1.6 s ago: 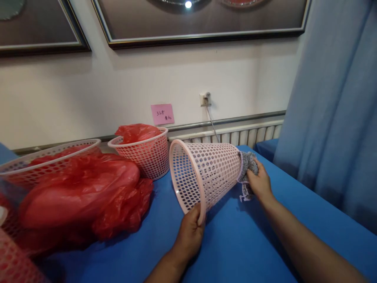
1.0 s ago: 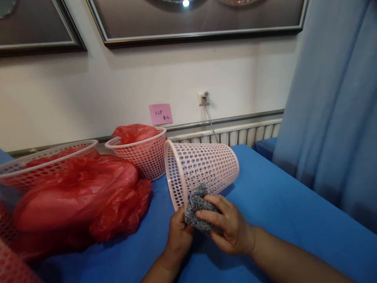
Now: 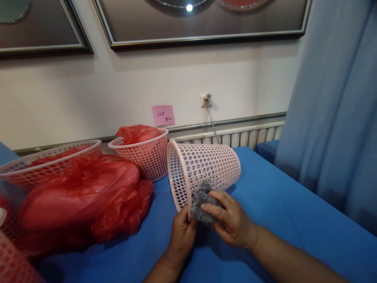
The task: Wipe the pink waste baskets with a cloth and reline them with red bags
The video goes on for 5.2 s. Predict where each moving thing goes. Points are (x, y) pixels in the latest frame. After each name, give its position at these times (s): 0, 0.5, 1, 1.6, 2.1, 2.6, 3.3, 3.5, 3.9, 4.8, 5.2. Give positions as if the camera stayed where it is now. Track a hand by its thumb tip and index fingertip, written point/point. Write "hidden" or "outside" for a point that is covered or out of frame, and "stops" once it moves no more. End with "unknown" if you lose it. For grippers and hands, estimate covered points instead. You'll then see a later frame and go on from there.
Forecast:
gray cleaning cloth: (203, 202) (216, 192) (225, 177) (206, 205) (239, 173) (201, 208) (210, 202) (205, 208) (244, 172) (247, 169) (220, 189)
left hand: (201, 212)/(202, 202) (207, 215)/(213, 208) (201, 211)/(204, 201) (207, 216)/(206, 207) (207, 212)/(211, 202) (199, 210)/(198, 199) unknown
right hand: (220, 215)/(206, 201) (224, 205)/(216, 185) (233, 188)/(229, 172) (217, 229)/(203, 213) (238, 177)/(241, 162) (216, 220)/(200, 210) (220, 222)/(206, 206) (220, 226)/(204, 214) (243, 172)/(247, 161) (247, 169)/(252, 157) (226, 211)/(220, 191)

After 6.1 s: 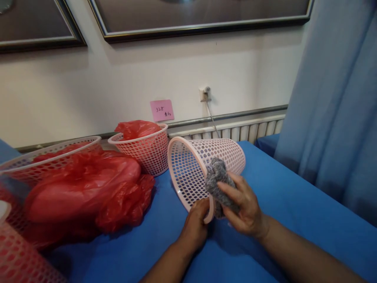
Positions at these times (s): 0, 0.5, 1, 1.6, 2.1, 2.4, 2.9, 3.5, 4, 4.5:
pink mesh waste basket: (204, 167) (206, 166) (202, 169) (203, 172) (202, 171) (201, 171) (215, 163) (204, 166) (202, 168) hidden
gray cleaning cloth: (220, 184) (213, 189) (225, 180) (241, 163) (213, 197) (222, 176) (223, 188) (224, 180) (205, 203) (216, 192)
left hand: (212, 211)/(220, 201) (208, 210)/(213, 204) (215, 214)/(225, 204) (212, 213)/(218, 201) unknown
right hand: (228, 199)/(222, 180) (227, 202)/(214, 190) (232, 191)/(226, 172) (244, 169)/(243, 154) (224, 219)/(211, 202) (232, 186)/(226, 170) (230, 205)/(223, 186) (233, 196)/(222, 179) (219, 222)/(202, 211) (234, 199)/(220, 188)

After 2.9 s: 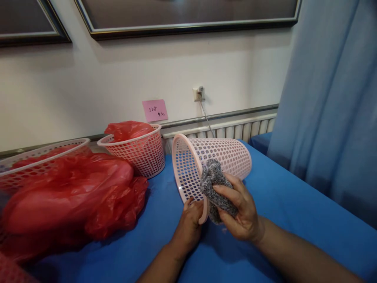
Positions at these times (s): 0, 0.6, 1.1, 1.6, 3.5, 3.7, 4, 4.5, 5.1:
pink mesh waste basket: (210, 164) (199, 167) (196, 169) hidden (202, 171) (209, 172) (205, 174) (201, 170) (201, 170)
gray cleaning cloth: (216, 189) (218, 181) (199, 205) (210, 193) hidden (250, 159) (224, 164) (207, 190) (216, 186)
left hand: (208, 213)/(217, 211) (201, 211)/(210, 201) (202, 212)/(199, 203) unknown
right hand: (224, 206)/(216, 187) (226, 196)/(216, 180) (213, 223)/(196, 213) (228, 199)/(214, 189) unknown

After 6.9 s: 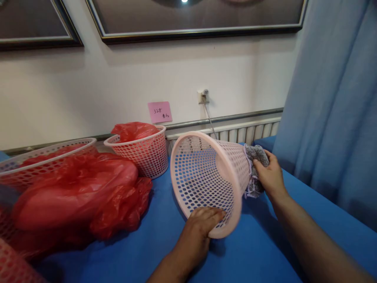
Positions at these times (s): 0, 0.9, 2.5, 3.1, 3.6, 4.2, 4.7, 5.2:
pink mesh waste basket: (212, 179) (209, 173) (206, 174) (207, 178) (209, 178) (216, 173) (211, 175) (209, 173)
gray cleaning cloth: (255, 167) (213, 208) (221, 197) (207, 221) (254, 165) (208, 212) (245, 165) (221, 185)
left hand: (217, 228)/(230, 218) (215, 223)/(218, 226) (215, 229)/(222, 211) (216, 242)/(218, 213) (213, 223)/(226, 213) (213, 223)/(213, 215) (210, 216)/(219, 210) (217, 219)/(228, 209)
right hand: (253, 159)/(260, 149) (226, 228)/(212, 209) (228, 215)/(220, 195) (223, 231)/(205, 230) (252, 160)/(257, 147) (222, 234)/(204, 216) (247, 167)/(249, 150) (229, 201)/(224, 184)

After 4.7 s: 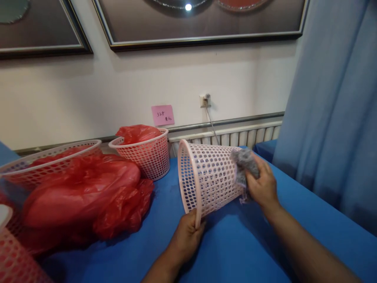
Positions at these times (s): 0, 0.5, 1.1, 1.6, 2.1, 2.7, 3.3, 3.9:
pink mesh waste basket: (212, 178) (210, 176) (209, 179) (207, 178) (202, 174) (206, 175) (204, 177) (201, 177)
gray cleaning cloth: (246, 168) (221, 188) (232, 189) (236, 170) (218, 184) (224, 178) (233, 176) (232, 181)
left hand: (211, 219)/(219, 213) (217, 222)/(228, 212) (211, 222)/(221, 211) (208, 223)/(214, 213) (203, 214)/(212, 207) (202, 212)/(209, 206) (202, 217)/(209, 205) (204, 219)/(212, 212)
right hand: (248, 170)/(250, 154) (229, 204)/(225, 187) (237, 205)/(234, 185) (242, 180)/(239, 162) (226, 198)/(219, 179) (231, 187)/(229, 169) (235, 181)/(238, 164) (232, 183)/(235, 168)

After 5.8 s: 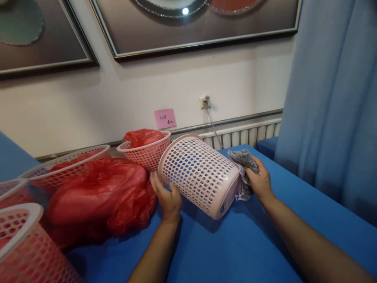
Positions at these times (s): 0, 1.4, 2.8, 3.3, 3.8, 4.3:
pink mesh waste basket: (199, 175) (190, 163) stops
gray cleaning cloth: (244, 167) (225, 192) (223, 182) (230, 170) (229, 176) (227, 191)
left hand: (177, 181)/(164, 168) (199, 170)/(200, 160) stops
right hand: (245, 166)/(246, 156) (227, 189)/(225, 180) (225, 186)/(227, 170) (230, 174)/(232, 161) (235, 180)/(229, 169) (233, 189)/(224, 182)

